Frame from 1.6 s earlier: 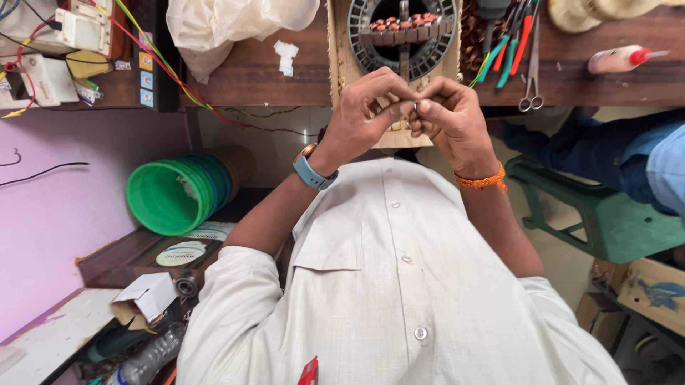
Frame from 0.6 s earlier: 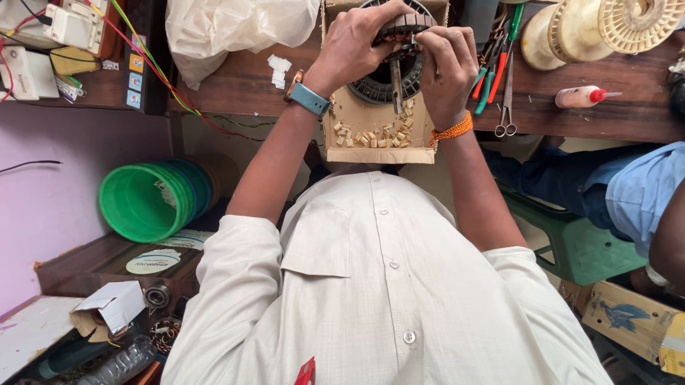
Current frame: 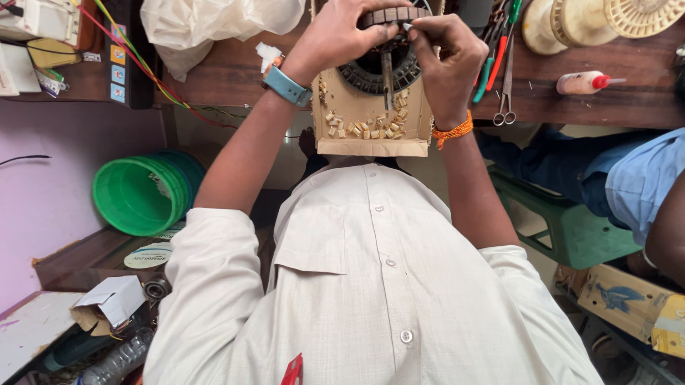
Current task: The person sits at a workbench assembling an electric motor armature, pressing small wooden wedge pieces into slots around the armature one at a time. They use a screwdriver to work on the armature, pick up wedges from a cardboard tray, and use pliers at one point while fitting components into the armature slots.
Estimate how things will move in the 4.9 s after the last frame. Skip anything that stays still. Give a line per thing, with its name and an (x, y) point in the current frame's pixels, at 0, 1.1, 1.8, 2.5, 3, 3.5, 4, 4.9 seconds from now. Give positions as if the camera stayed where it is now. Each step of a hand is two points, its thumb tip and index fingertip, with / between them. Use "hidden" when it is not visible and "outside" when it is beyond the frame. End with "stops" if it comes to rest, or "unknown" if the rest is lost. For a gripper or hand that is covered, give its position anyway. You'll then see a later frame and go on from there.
motor armature with copper coils and shaft: (390, 18) (407, 25) (416, 21) (411, 9) (404, 6) (383, 54) (376, 58) (380, 62)
left hand: (393, 32)/(402, 2) (411, 42)/(411, 26) (420, 36)/(417, 23) (432, 22)/(429, 10) (423, 19)/(421, 1) (380, 79)/(388, 29) (381, 68)/(371, 43) (379, 70)/(370, 49)
right hand: (414, 27)/(416, 22) (424, 43)/(413, 34) (427, 35)/(417, 31) (421, 13)/(413, 7) (424, 17)/(409, 0) (387, 68)/(401, 26) (379, 69)/(392, 37) (387, 70)/(390, 44)

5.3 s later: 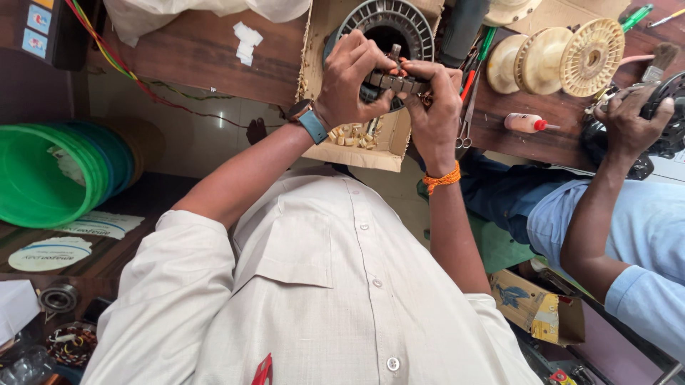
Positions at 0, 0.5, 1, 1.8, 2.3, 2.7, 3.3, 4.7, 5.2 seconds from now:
motor armature with copper coils and shaft: (392, 82) (388, 75) (386, 73) (387, 89) (381, 84) (376, 77) (367, 74) (365, 60) (378, 66)
small folded white insulation paper: hidden hidden hidden hidden hidden hidden hidden (410, 173) (434, 141)
left hand: (390, 88)/(387, 66) (382, 95)/(393, 53) (372, 99)/(388, 65) (375, 98)/(392, 71) (356, 91)/(375, 68) (348, 92)/(366, 69) (347, 92)/(346, 69) (347, 80)/(361, 44) (363, 48)/(393, 51)
right hand: (398, 91)/(407, 66) (429, 122)/(429, 116) (413, 134)/(411, 130) (395, 112)/(389, 103) (382, 107)/(381, 97) (379, 101)/(374, 98) (391, 100)/(398, 99) (412, 173)/(416, 174) (436, 139)/(437, 132)

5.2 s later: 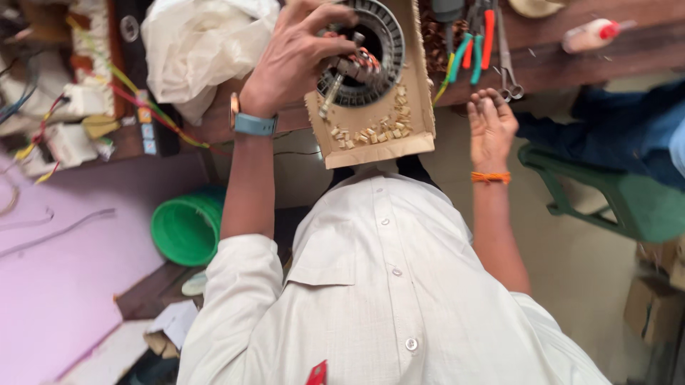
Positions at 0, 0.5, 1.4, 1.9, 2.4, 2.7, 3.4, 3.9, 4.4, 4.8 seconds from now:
motor armature with copper coils and shaft: (351, 62) (350, 48) (358, 34) (362, 33) (369, 34) (368, 35) (363, 44) (360, 37) (359, 39) (355, 35)
small folded white insulation paper: (487, 102) (497, 81) (380, 54) (377, 54) (385, 66) (382, 62) (371, 76) (384, 41) (375, 42) (365, 37)
left hand: (333, 53)/(355, 43) (341, 45)/(309, 21) (358, 53)/(356, 5) (367, 43)/(360, 7) (371, 42)/(372, 18) (371, 48)/(366, 3) (363, 58)/(364, 25) (368, 52)/(364, 20) stops
right hand: (488, 99)/(488, 91) (498, 79)/(499, 73) (385, 52)/(386, 51) (380, 52)/(386, 49) (386, 60)/(394, 60) (382, 58)/(393, 57) (373, 69)/(383, 66) (393, 34)/(393, 30) (387, 38)/(377, 35) (376, 34)/(369, 28)

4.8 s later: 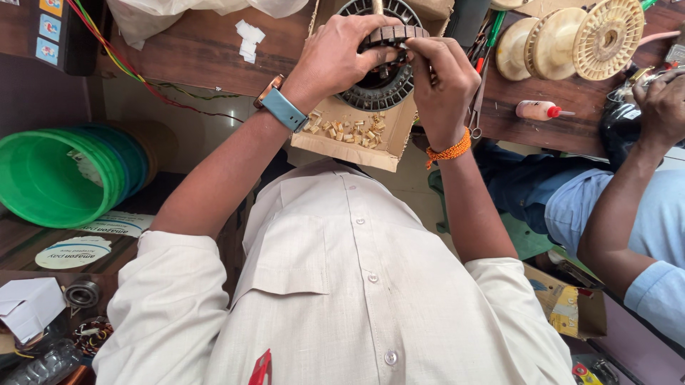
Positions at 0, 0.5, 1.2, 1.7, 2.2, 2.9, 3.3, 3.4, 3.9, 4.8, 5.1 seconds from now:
motor armature with copper coils and shaft: (390, 38) (388, 38) (385, 36) (385, 38) (383, 39) (378, 93) (383, 85) (384, 82) (388, 48) stops
left hand: (393, 58)/(397, 23) (397, 56)/(399, 20) (398, 55)/(401, 19) (394, 57)/(400, 24) (389, 61)/(399, 25) (387, 109)/(381, 65) (384, 99)/(380, 68) (385, 93)/(381, 66) (391, 63)/(385, 35) (387, 57)/(387, 20) (383, 51)/(381, 32)
right hand: (414, 48)/(414, 41) (410, 53)/(409, 45) (407, 55)/(403, 46) (407, 59)/(400, 45) (404, 53)/(410, 38) (390, 109)/(391, 71) (386, 97)/(399, 57) (387, 93)/(398, 55) (396, 68)/(418, 40) (403, 79)/(439, 40) (399, 77)/(419, 49)

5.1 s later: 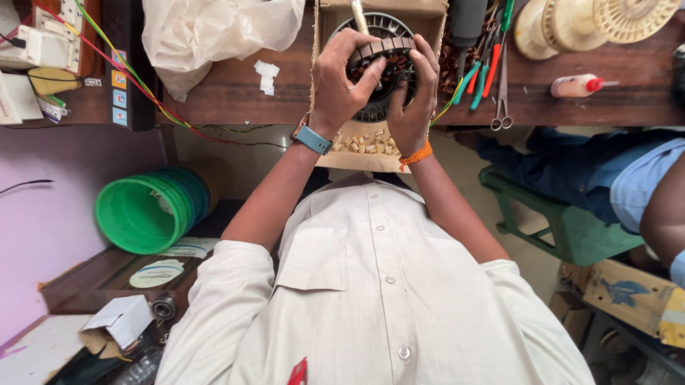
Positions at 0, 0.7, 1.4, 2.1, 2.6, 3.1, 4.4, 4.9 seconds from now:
motor armature with copper coils and shaft: (381, 56) (385, 53) (391, 73) (398, 72) (390, 74) (377, 78) stops
green-handled screwdriver: (506, 16) (506, 16) (511, 8) outside (535, 50) (438, 106) (442, 90) (411, 126)
left hand: (379, 60)/(373, 43) (372, 67)/(377, 33) (390, 115)/(378, 83) (374, 80)/(403, 46) (380, 76)/(386, 53) (378, 91)/(389, 62) (376, 89)/(395, 60) (380, 88)/(394, 60)
right hand: (407, 81)/(417, 50) (432, 74)/(431, 51) (508, 94)/(504, 83) (521, 0)/outside (549, 38)/(566, 25) (429, 104)/(467, 90) (431, 88)/(448, 80) (393, 111)/(401, 108)

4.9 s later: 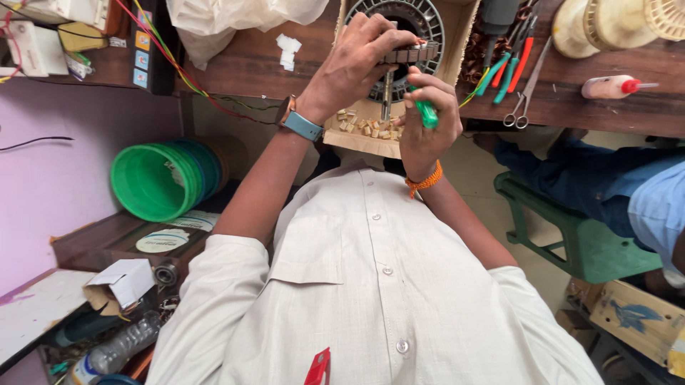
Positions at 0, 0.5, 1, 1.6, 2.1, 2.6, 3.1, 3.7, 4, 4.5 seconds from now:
motor armature with copper coils and shaft: (398, 53) (396, 53) (396, 54) (387, 56) (376, 58) stops
green-handled screwdriver: (423, 107) (540, 50) (538, 14) (538, 14) (538, 14) hidden hidden hidden hidden hidden
steel scissors: (526, 94) (526, 94) (526, 94) (526, 94) (526, 94) (526, 94) (491, 120) (339, 172) (332, 174) (337, 162)
small flat white insulation paper: hidden hidden hidden hidden hidden (246, 96) (257, 70) (383, 85) (383, 88) (381, 82)
left hand: (396, 67)/(414, 37) (394, 69)/(399, 36) (390, 69)/(401, 39) (382, 69)/(381, 24) (264, 66)/(273, 35) (250, 104)/(247, 87) (254, 73)/(252, 61) (377, 76)/(383, 73) (380, 82)/(384, 80) (380, 73)/(383, 75)
right hand: (406, 90)/(414, 87) (555, 46)/(569, 33) (411, 66)/(415, 23) (415, 72)/(421, 27) (532, 133)/(529, 124) (515, 127)/(516, 124) (498, 133)/(521, 115) (376, 186)/(370, 149) (374, 187)/(363, 157) (379, 181)/(372, 159)

